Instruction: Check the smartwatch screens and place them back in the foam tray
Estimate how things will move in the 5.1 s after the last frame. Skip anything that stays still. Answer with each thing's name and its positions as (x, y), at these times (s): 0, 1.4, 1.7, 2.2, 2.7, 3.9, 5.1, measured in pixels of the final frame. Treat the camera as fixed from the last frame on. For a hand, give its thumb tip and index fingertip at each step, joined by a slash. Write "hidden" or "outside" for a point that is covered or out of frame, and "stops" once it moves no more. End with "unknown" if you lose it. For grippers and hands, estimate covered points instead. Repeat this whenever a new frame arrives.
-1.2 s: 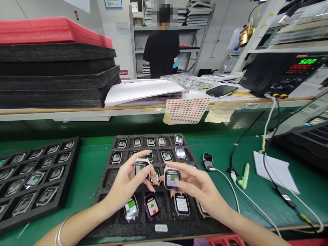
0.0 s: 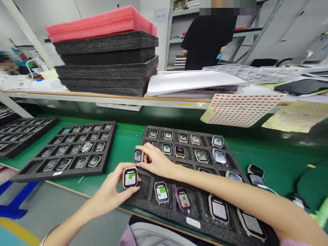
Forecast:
silver smartwatch: (130, 178) hidden (148, 190) stops
silver smartwatch: (138, 156) (147, 165) stops
silver smartwatch: (161, 192) (167, 188) (180, 160) (186, 153) (185, 154) (191, 162) hidden
purple smartwatch: (183, 200) (182, 197) (182, 199) (210, 176) (215, 168) (258, 204) hidden
left hand: (137, 185)/(137, 166) (170, 199)/(167, 185) (184, 174)/(183, 152) (192, 166)/(195, 148) (189, 162)/(190, 146) (198, 163)/(200, 150) unknown
right hand: (138, 165)/(136, 150) (189, 204)/(177, 185) (187, 212)/(178, 193) (206, 188)/(200, 163) (216, 165)/(206, 153) (280, 240)/(238, 176) unknown

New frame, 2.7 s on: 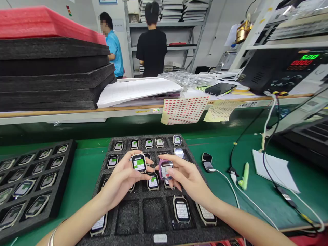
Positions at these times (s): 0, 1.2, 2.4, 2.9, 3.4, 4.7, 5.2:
silver smartwatch: (139, 163) (143, 172) hidden hidden (110, 186) (143, 176) (141, 174)
purple smartwatch: (166, 169) (183, 207) hidden (254, 205) (174, 177) stops
left hand: (142, 171)/(143, 153) (148, 171)/(151, 155) unknown
right hand: (165, 167)/(159, 157) (194, 245)/(171, 182) unknown

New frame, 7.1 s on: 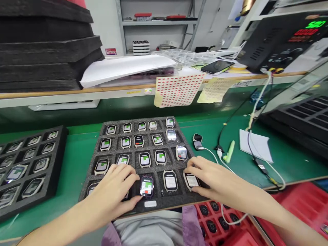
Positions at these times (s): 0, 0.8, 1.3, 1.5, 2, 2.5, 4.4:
silver smartwatch: (126, 194) (120, 190) stops
silver smartwatch: (170, 180) (170, 176) (144, 161) (145, 160) (148, 159) (146, 156) hidden
silver smartwatch: (192, 180) (215, 169) (201, 162) (196, 155) (186, 154) (188, 160) hidden
left hand: (138, 195)/(141, 183) (172, 186)/(173, 168) (151, 169)/(149, 151) (149, 174)/(154, 149) (151, 173)/(156, 147) (150, 151)/(155, 145) unknown
right hand: (194, 183)/(186, 178) (214, 183)/(197, 161) (185, 180)/(180, 150) (185, 165)/(179, 144) (185, 151)/(177, 145) (190, 157)/(180, 148) unknown

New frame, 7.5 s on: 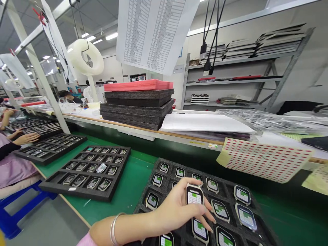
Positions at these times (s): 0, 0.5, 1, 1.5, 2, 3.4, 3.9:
silver smartwatch: (195, 197) (189, 192) (194, 200) (197, 205) (198, 205) (196, 205) (202, 217)
silver smartwatch: hidden (230, 207) (229, 215) (234, 219) (240, 225) (238, 234) outside
left hand: (211, 208)/(201, 184) (199, 199)/(194, 178) (205, 213)/(199, 183) (213, 219)/(202, 183) (208, 215)/(203, 182) (209, 220)/(203, 184) outside/(206, 189)

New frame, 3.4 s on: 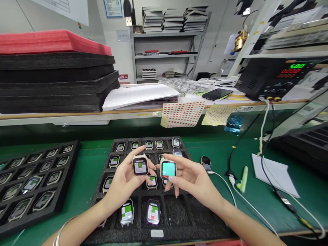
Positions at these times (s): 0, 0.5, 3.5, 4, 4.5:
silver smartwatch: (140, 165) (144, 171) hidden hidden hidden
silver smartwatch: (168, 169) (178, 177) hidden hidden hidden
black foam tray: (151, 189) (151, 189) hidden hidden (12, 177)
black foam tray: hidden hidden (152, 176) (141, 180) (140, 188)
left hand: (149, 172)/(146, 145) (158, 184)/(149, 148) unknown
right hand: (169, 176)/(163, 155) (180, 192)/(172, 159) unknown

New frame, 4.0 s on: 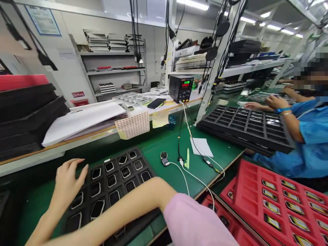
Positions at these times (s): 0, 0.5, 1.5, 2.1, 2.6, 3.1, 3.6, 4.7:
black foam tray: (113, 197) (115, 206) (137, 198) stops
charging puck with white cable: (165, 162) (166, 161) (88, 209) (93, 195) (100, 198) hidden hidden hidden
silver smartwatch: (84, 175) (84, 175) (84, 175) (96, 190) (106, 193) (105, 198) (103, 200) (101, 196)
left hand: (87, 167)/(84, 160) (93, 172)/(90, 173) (91, 195)/(94, 199) (95, 200)/(97, 193) (103, 195)/(105, 189) (104, 195)/(104, 198) (103, 195)/(102, 200) (102, 196)/(103, 190)

